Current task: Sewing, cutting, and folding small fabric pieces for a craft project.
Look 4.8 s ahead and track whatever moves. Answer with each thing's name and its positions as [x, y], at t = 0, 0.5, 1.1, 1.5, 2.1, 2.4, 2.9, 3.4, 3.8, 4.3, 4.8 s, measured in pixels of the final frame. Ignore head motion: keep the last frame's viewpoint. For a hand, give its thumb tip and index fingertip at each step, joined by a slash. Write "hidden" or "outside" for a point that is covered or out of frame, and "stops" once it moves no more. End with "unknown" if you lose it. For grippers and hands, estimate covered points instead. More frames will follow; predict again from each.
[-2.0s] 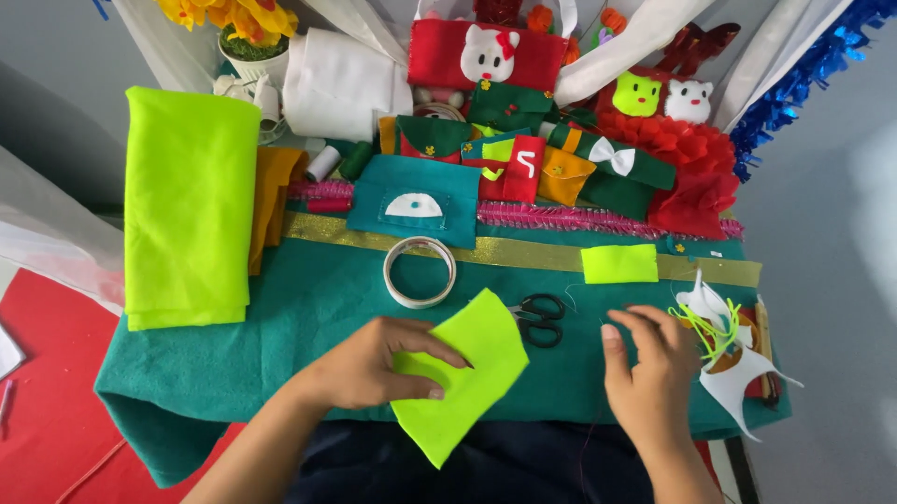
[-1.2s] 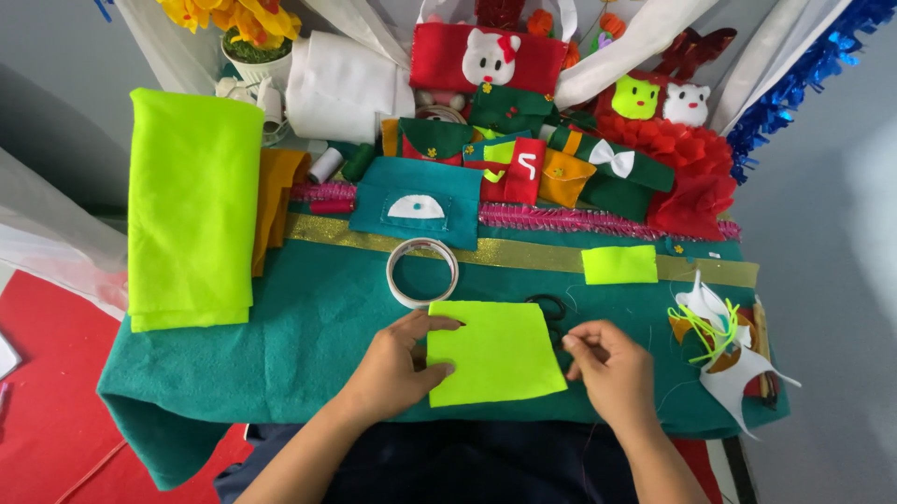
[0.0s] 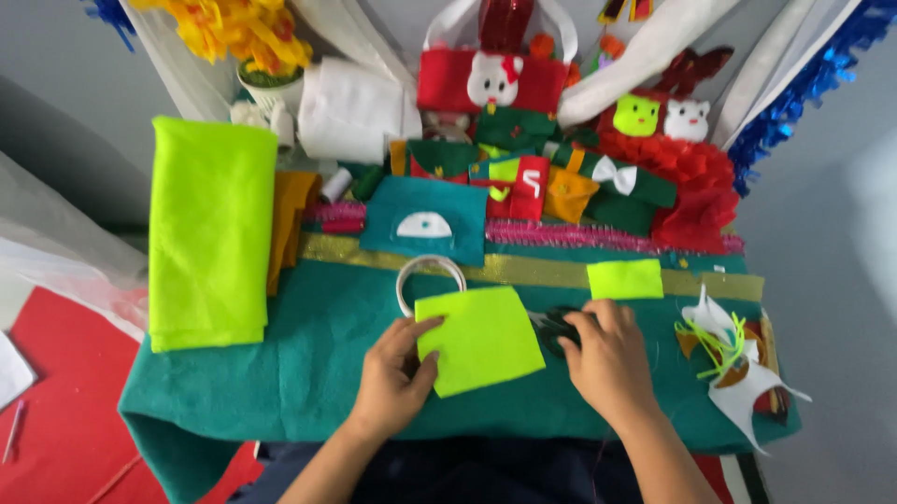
small neon green felt square: [478, 339] [493, 335] [503, 341] [500, 340] [501, 354] [499, 362] [495, 362] [400, 323] [220, 262] [234, 260] [177, 259]
black-handled scissors: [551, 326] [639, 306] [615, 336] [610, 332] [626, 330] [625, 333] [621, 332] [623, 331] [621, 330] [616, 325] [626, 331]
large folded neon green fabric: [212, 234] [212, 234] [212, 234] [212, 234] [212, 234] [212, 234] [212, 234] [212, 234] [212, 234] [221, 214] [121, 191]
left hand: [435, 354]/[442, 319] [425, 362]/[445, 332] [448, 367]/[465, 362] [444, 370]/[463, 365] [478, 397]/[472, 392] [459, 413]/[485, 390] [454, 396]/[478, 384] [356, 325]/[353, 317] [213, 221]/[185, 187] [240, 224]/[143, 211] [94, 243]/[61, 228]
right hand: [562, 342]/[571, 319] [630, 334]/[652, 312] [584, 355]/[625, 331] [581, 354]/[620, 330] [600, 348]/[644, 326] [602, 349]/[645, 326] [602, 349]/[646, 326] [603, 349]/[645, 326] [605, 347]/[652, 324] [601, 346]/[645, 321] [608, 348]/[654, 331]

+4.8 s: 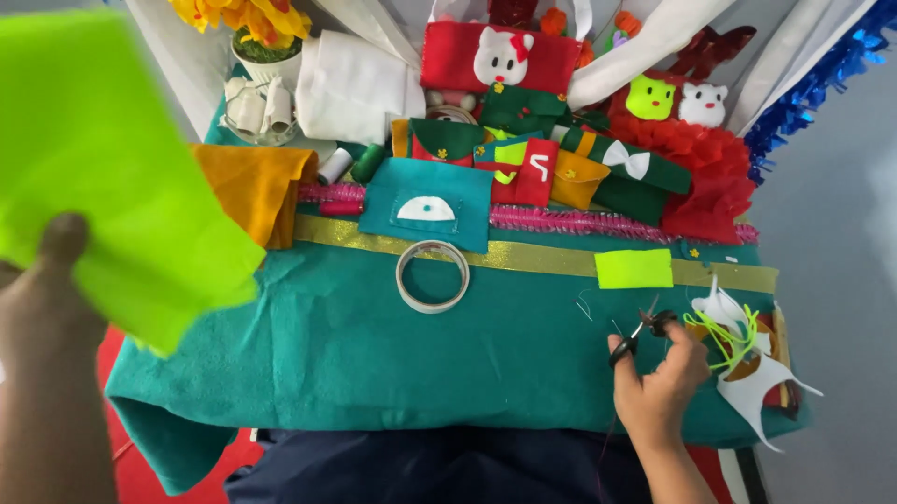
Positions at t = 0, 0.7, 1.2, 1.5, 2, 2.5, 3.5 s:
small neon green felt square: [161, 238] [252, 337] stops
black-handled scissors: [643, 325] [639, 325] [640, 325] [639, 325] [683, 345] [554, 411] [634, 344]
large folded neon green fabric: [91, 161] [276, 392] stops
folded orange felt: [258, 192] [258, 192] [226, 208] [237, 204] [113, 130] [516, 389] [498, 349]
left hand: [73, 219]/[38, 203] [294, 291]/[291, 250] [166, 211]/[158, 237] [218, 203]/[185, 222] [14, 194]/[23, 164] [439, 344]/[465, 322] [339, 336]/[374, 295]
right hand: [613, 340]/[662, 323] [612, 341]/[653, 321] [612, 339]/[654, 319] [612, 340]/[653, 319] [651, 347]/[689, 328] [515, 488]/[539, 341] [610, 352]/[631, 339]

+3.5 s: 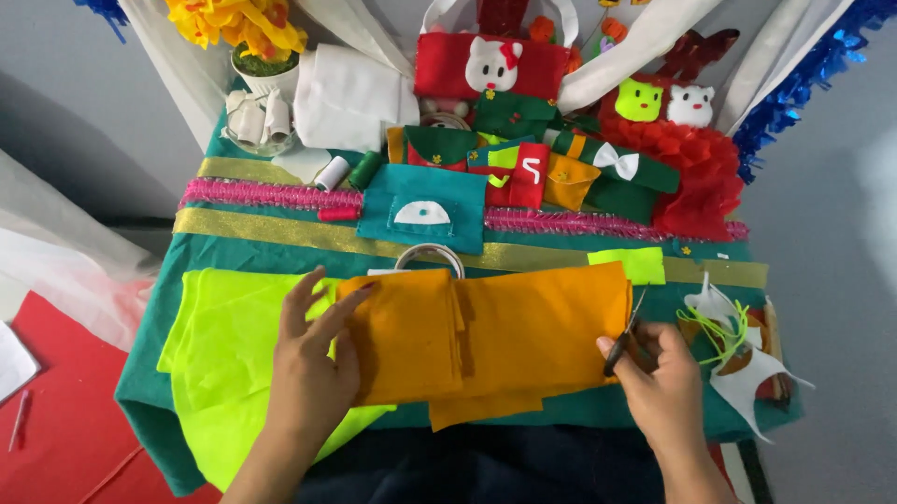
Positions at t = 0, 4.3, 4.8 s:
black-handled scissors: [626, 336] [596, 336] [596, 340]
left hand: [337, 332]/[370, 291] [454, 379]/[470, 339] [519, 381]/[529, 362]
right hand: [603, 345]/[623, 332] [830, 381]/[823, 390] [597, 386]/[617, 342]

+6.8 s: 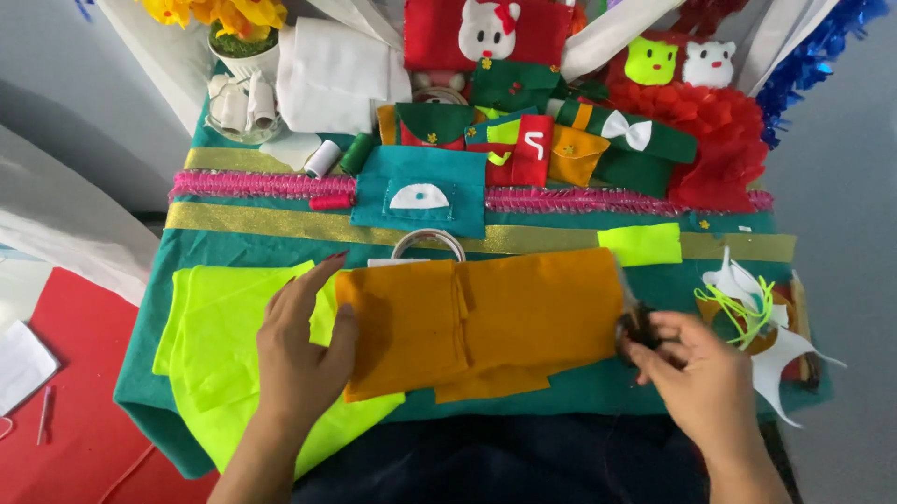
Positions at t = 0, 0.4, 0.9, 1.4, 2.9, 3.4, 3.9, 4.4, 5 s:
black-handled scissors: [634, 319] [577, 334] [575, 330] hidden [578, 333] [587, 327] [582, 320] [607, 326] [629, 332]
folded orange felt: [476, 325] [489, 327] [474, 327] [385, 335] [403, 338] [465, 326] [476, 325] [541, 324] [557, 320]
folded white fabric strip: hidden [417, 297] [408, 308] [531, 282] [568, 219] stops
left hand: [348, 308]/[350, 262] [374, 321]/[391, 317] [354, 337]/[352, 364] [94, 298]/[118, 268] [259, 347]/[177, 303] [387, 445]/[406, 364] [408, 327]/[345, 287] [484, 349]/[452, 298] [552, 311]/[522, 285]
right hand: [628, 353]/[643, 323] [586, 345]/[588, 334] [424, 340]/[417, 319] [567, 271]/[545, 239] [578, 340]/[590, 317] [592, 351]/[602, 342] [591, 334]/[583, 324] [551, 325]/[552, 302] [614, 345]/[615, 307]

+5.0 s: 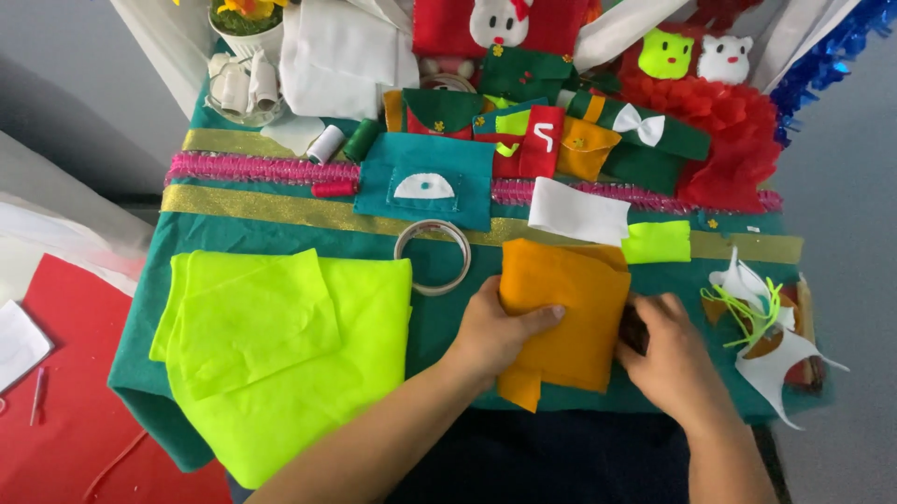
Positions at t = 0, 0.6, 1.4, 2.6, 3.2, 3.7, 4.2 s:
small neon green felt square: [256, 322] hidden hidden [197, 329] [194, 321] hidden hidden
black-handled scissors: [634, 329] [618, 313] [613, 309] [619, 309] [617, 306] [623, 294] [623, 294]
large folded neon green fabric: [287, 364] [287, 364] [276, 426] [238, 268] [248, 249] [192, 205] [439, 278]
folded orange felt: [563, 316] [271, 325] [277, 328] [151, 242] [157, 238] [132, 242] [367, 392]
left hand: [560, 307]/[528, 279] [231, 308]/[226, 321] [257, 341]/[292, 246] [128, 245]/[116, 221] [136, 239]/[60, 182] [107, 273]/[108, 220] [343, 473]/[373, 393]
right hand: [618, 342]/[619, 304] [614, 326]/[617, 298] [613, 315]/[616, 293] [608, 322]/[616, 290] [608, 323]/[615, 291] [609, 315]/[620, 275] [496, 328]/[450, 303]

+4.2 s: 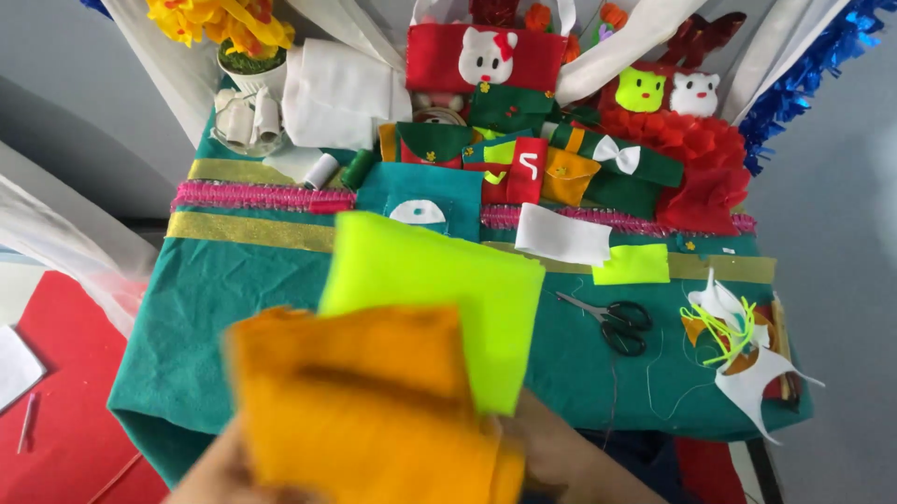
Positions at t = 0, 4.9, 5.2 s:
large folded neon green fabric: [435, 301] [228, 291] [228, 291]
folded orange felt: [367, 409] [215, 265] [215, 265]
right hand: [488, 346]/[445, 324] [573, 357]/[573, 339] [586, 355]/[578, 338]

